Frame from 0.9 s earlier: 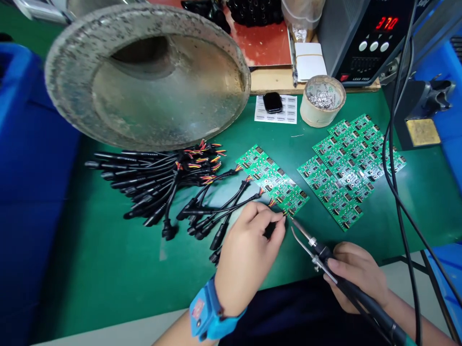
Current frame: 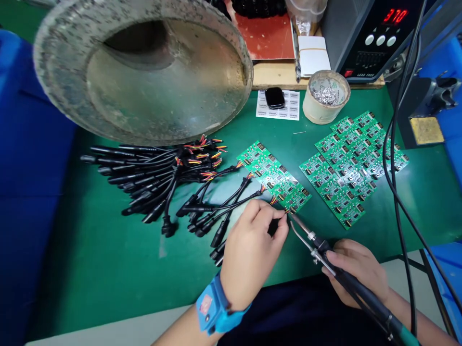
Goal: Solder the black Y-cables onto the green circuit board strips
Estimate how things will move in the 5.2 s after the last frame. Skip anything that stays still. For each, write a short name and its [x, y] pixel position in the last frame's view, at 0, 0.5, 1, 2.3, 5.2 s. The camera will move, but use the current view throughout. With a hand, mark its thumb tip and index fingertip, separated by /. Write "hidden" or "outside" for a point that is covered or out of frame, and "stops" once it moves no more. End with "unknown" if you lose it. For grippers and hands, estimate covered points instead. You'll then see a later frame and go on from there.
soldering iron with solder feed tube: [342, 274] [352, 271] [346, 273] [347, 273] hidden
green circuit board strip with cables attached: [274, 177] [274, 177] [274, 177] [274, 177] outside
right hand: [333, 269]/[329, 257] [344, 266]/[341, 259] [335, 266]/[332, 254] [337, 269]/[335, 256] unknown

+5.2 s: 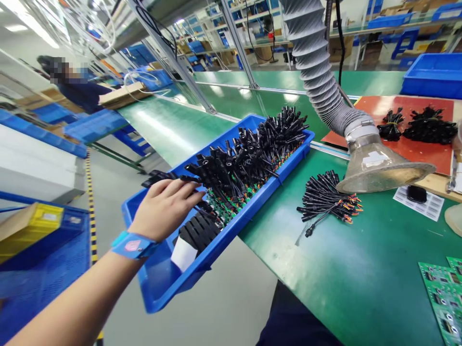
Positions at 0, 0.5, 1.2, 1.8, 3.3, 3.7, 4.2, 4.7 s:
green circuit board strip with cables attached: [211, 213] [239, 211] hidden hidden hidden hidden hidden hidden
black Y-cable: hidden hidden [381, 303] [392, 305] [346, 245] stops
green circuit board strip: [444, 303] [411, 309] [412, 301] [408, 292] [404, 288] stops
left hand: [195, 196]/[204, 197] [298, 221]/[306, 210] [398, 292]/[399, 310] [397, 279]/[397, 287] [370, 261]/[375, 261] stops

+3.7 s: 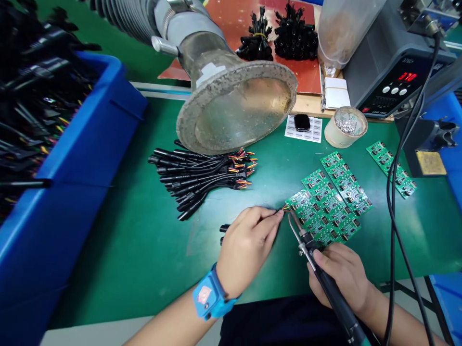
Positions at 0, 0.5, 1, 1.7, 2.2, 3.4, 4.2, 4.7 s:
soldering iron with solder feed tube: [325, 276] [327, 275] [324, 275] [327, 273] [325, 271] [336, 279] [329, 274] [331, 275]
black Y-cable: [250, 224] [250, 226] [249, 223] [249, 224] [249, 222] [249, 221] [256, 224] [274, 212]
right hand: [312, 267]/[312, 255] [320, 266]/[317, 253] [314, 266]/[311, 251] [317, 265]/[314, 252] [315, 263]/[312, 247] [327, 273]/[323, 258] [317, 271]/[318, 254] [320, 272]/[322, 255]

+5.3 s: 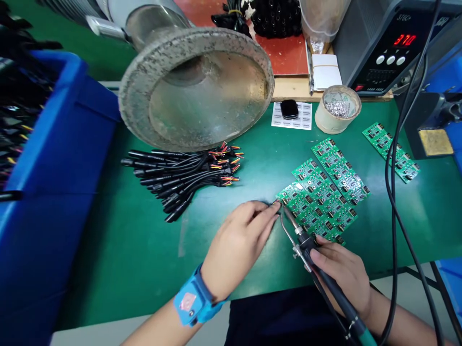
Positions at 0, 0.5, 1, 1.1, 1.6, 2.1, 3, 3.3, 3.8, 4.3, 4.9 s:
soldering iron with solder feed tube: [324, 271] [321, 270] [332, 275] [334, 276] [330, 277] [326, 275] [327, 275] [327, 274] [330, 274] [334, 275] [339, 272]
black Y-cable: [260, 210] [260, 213] [259, 217] [257, 217] [243, 200] [242, 198] [243, 198] [244, 199] [245, 201] [246, 204] [248, 216]
left hand: [274, 220]/[278, 204] [271, 222]/[280, 207] [275, 218]/[270, 199] [274, 217]/[269, 202] [272, 210]/[280, 209] [271, 207]/[278, 210] [271, 207]/[279, 207] [269, 208]/[280, 207] [269, 208]/[279, 206] [271, 210]/[282, 206] [253, 211]/[261, 201]

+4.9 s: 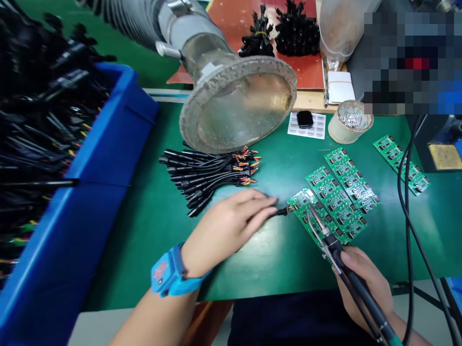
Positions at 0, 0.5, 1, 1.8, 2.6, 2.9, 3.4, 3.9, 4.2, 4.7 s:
soldering iron with solder feed tube: [349, 275] [353, 276] [350, 242] [344, 237] [339, 244] [345, 237] [359, 288] [341, 290] [341, 290] [348, 290]
black Y-cable: [263, 215] [253, 220] stops
black Y-cable: hidden [204, 184] [299, 257] [305, 259] [288, 256] [283, 252] [278, 238] stops
left hand: [270, 210]/[276, 201] [237, 198]/[238, 191] [312, 238]/[309, 231] [315, 247]/[314, 231] [308, 239]/[312, 241] [305, 239]/[305, 240] [292, 231]/[295, 222] stops
right hand: [339, 270]/[337, 257] [341, 269]/[342, 259] [329, 238]/[330, 222] [318, 232]/[324, 213] [318, 235]/[314, 227] [317, 235]/[323, 220] [344, 276]/[344, 266] [334, 284]/[331, 274] [333, 284]/[332, 273] [338, 283]/[332, 277]

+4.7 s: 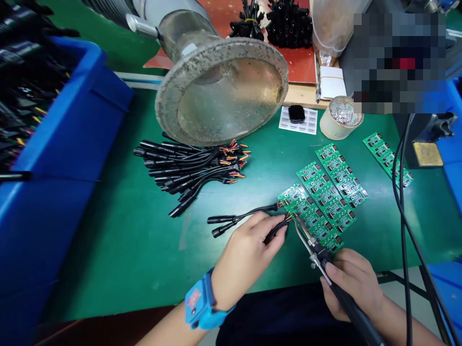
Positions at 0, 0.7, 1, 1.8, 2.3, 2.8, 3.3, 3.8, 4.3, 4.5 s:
soldering iron with solder feed tube: [337, 284] [331, 284] [331, 284] [333, 284] [340, 284] [344, 285] [336, 281] [332, 284] [333, 283] [349, 286]
black Y-cable: [269, 236] [270, 240] [271, 240] [272, 238] [274, 238] [275, 237] [273, 237] [274, 232] [276, 231] [279, 228]
right hand: [328, 278]/[322, 271] [322, 276]/[319, 265] [322, 275]/[319, 265] [322, 274]/[320, 264] [328, 275]/[325, 263] [331, 276]/[330, 263] [328, 280]/[323, 272] [320, 281]/[315, 267] [325, 279]/[319, 266] [338, 281]/[334, 272]

